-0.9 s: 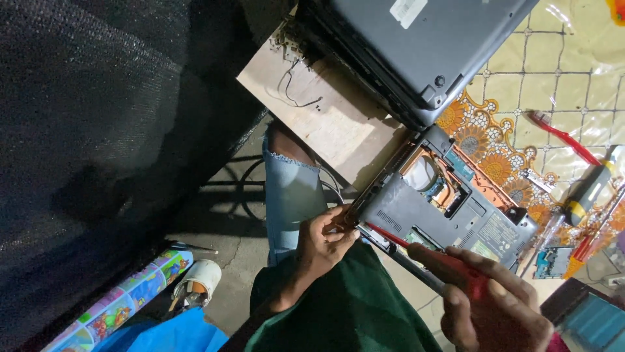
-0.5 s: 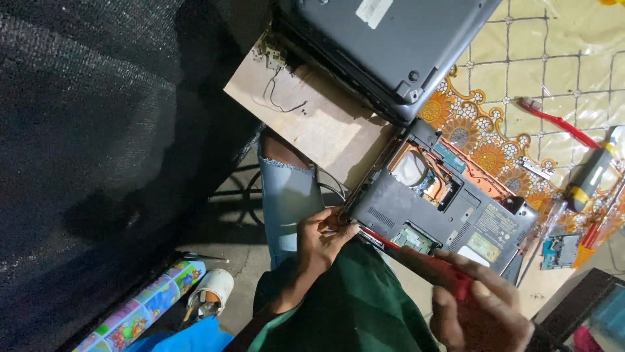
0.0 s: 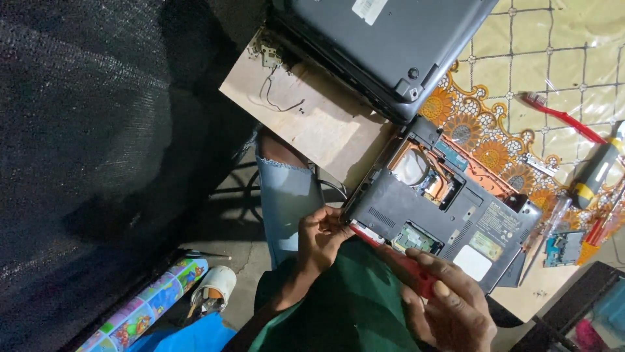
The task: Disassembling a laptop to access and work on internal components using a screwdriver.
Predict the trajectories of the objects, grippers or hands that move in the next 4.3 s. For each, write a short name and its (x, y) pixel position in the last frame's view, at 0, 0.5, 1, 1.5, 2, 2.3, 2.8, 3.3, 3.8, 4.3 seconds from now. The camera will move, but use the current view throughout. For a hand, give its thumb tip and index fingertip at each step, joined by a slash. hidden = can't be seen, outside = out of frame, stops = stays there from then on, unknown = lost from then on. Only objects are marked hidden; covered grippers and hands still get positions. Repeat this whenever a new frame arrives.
red-handled screwdriver: (398, 262) (396, 256) (397, 258) (408, 265) (410, 190) (384, 148) (386, 163) (370, 163) (359, 145) (349, 136)
right hand: (407, 297)/(431, 267) (404, 294)/(424, 259) (405, 294)/(417, 258) (413, 298)/(441, 276) (427, 211)/(460, 205) (401, 155)/(432, 147) (398, 183)/(420, 181) (390, 198)/(368, 169) (372, 167)/(369, 159) (370, 152)/(357, 138)

